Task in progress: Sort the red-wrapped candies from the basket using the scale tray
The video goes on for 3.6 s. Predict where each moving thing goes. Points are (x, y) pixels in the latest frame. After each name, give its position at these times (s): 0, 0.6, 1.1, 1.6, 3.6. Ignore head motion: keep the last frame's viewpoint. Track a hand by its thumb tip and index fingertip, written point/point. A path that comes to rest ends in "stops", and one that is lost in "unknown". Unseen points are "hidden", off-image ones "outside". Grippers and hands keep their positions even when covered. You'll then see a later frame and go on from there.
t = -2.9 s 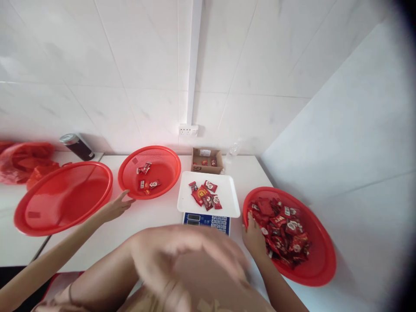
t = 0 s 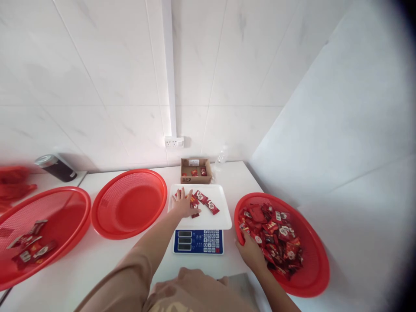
bunch of red candies with a gold-emblem packet: (193, 205) (194, 208) (152, 191) (143, 203) (143, 203)
left hand: (200, 210)/(191, 190) (199, 209)/(196, 202) (156, 188)/(152, 185) (204, 208)/(201, 193) (162, 218)/(161, 210)
right hand: (238, 238)/(243, 229) (240, 239)/(241, 230) (239, 239)/(242, 230) (239, 239)/(242, 231) (248, 235)/(246, 229)

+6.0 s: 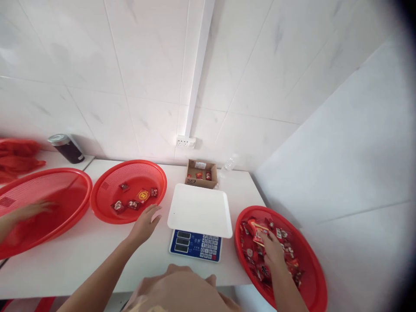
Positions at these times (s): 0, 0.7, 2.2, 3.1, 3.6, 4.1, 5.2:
square red packet with white label: hidden (217, 211) (199, 220) stops
left hand: (159, 214)/(162, 208) (177, 224)/(179, 219) (169, 234)/(173, 228) (173, 238)/(177, 232) (174, 241)/(179, 234) (171, 243)/(175, 237) (184, 221)/(185, 207)

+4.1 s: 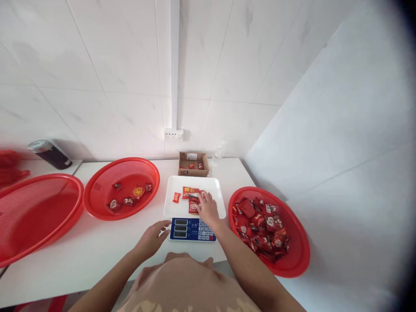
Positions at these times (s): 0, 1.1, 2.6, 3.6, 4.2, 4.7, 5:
red plastic basket: (122, 188) (122, 188) (122, 188) (120, 192) (39, 244) stops
red plastic basket: (34, 217) (34, 217) (34, 217) (34, 217) (19, 213) (122, 177) (132, 180)
left hand: (168, 230)/(172, 224) (179, 210)/(179, 197) (161, 252)/(164, 248) (111, 215)/(87, 214) (83, 218)/(82, 208) (92, 205)/(109, 199) (120, 196)/(126, 189)
right hand: (196, 205)/(196, 195) (237, 235)/(239, 228) (236, 236)/(238, 232) stops

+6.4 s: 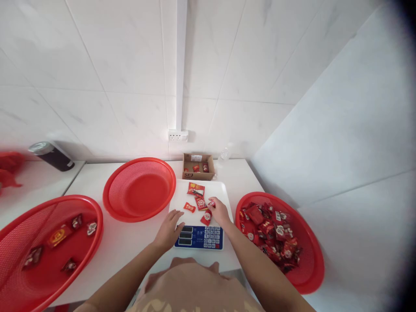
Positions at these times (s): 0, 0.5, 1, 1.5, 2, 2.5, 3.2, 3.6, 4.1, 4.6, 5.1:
large red and yellow snack packet: (196, 189) (196, 189) (196, 189) (196, 189) (196, 189) (196, 189) (196, 189) (192, 199) (190, 207) (153, 192) (144, 197)
small orange-red candy: (189, 207) (189, 207) (189, 207) (189, 207) (189, 207) (191, 208) (190, 216) (156, 197) (150, 195) (145, 192) (140, 190)
square red packet with white label: (201, 203) (201, 203) (201, 203) (200, 200) (198, 205) (195, 210) (191, 216) (159, 192) (148, 175) stops
red candy with round white logo: (207, 218) (207, 215) (191, 221) (161, 209) (135, 198) stops
small red and white candy: (211, 204) (208, 212) (193, 219) (167, 202) (147, 189) stops
left hand: (183, 222)/(185, 214) (189, 226)/(191, 220) (195, 220)/(196, 213) (153, 195)/(155, 194) (183, 214)/(183, 213) unknown
right hand: (210, 205)/(208, 200) (206, 220)/(204, 211) (189, 228)/(186, 212) (190, 213)/(192, 201) (197, 208)/(193, 210) (195, 218)/(187, 212) (189, 220)/(186, 214) (193, 212)/(191, 200) (193, 213)/(188, 210) (231, 218)/(230, 208) (243, 230)/(251, 222)

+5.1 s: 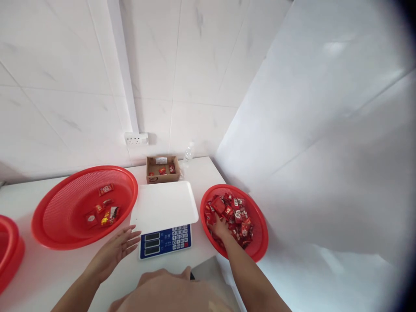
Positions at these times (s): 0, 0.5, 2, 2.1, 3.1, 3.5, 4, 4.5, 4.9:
handful of red-wrapped candies: hidden hidden (209, 204) (181, 211) (144, 214) (151, 216) (147, 218) (161, 213) (164, 207)
left hand: (132, 229)/(134, 226) (134, 229)/(135, 227) (115, 223)/(117, 221) (141, 217)/(145, 212) (139, 203)/(145, 205) (146, 203)/(151, 203) (144, 211)/(148, 210) (152, 218)/(151, 220) (150, 223)/(153, 211)
right hand: (209, 223)/(216, 215) (222, 217)/(219, 213) (210, 202)/(211, 197) (181, 209)/(181, 203) (169, 196)/(169, 197) (154, 217)/(157, 206) (158, 212)/(162, 203) (170, 217)/(173, 212) (176, 209)/(178, 198)

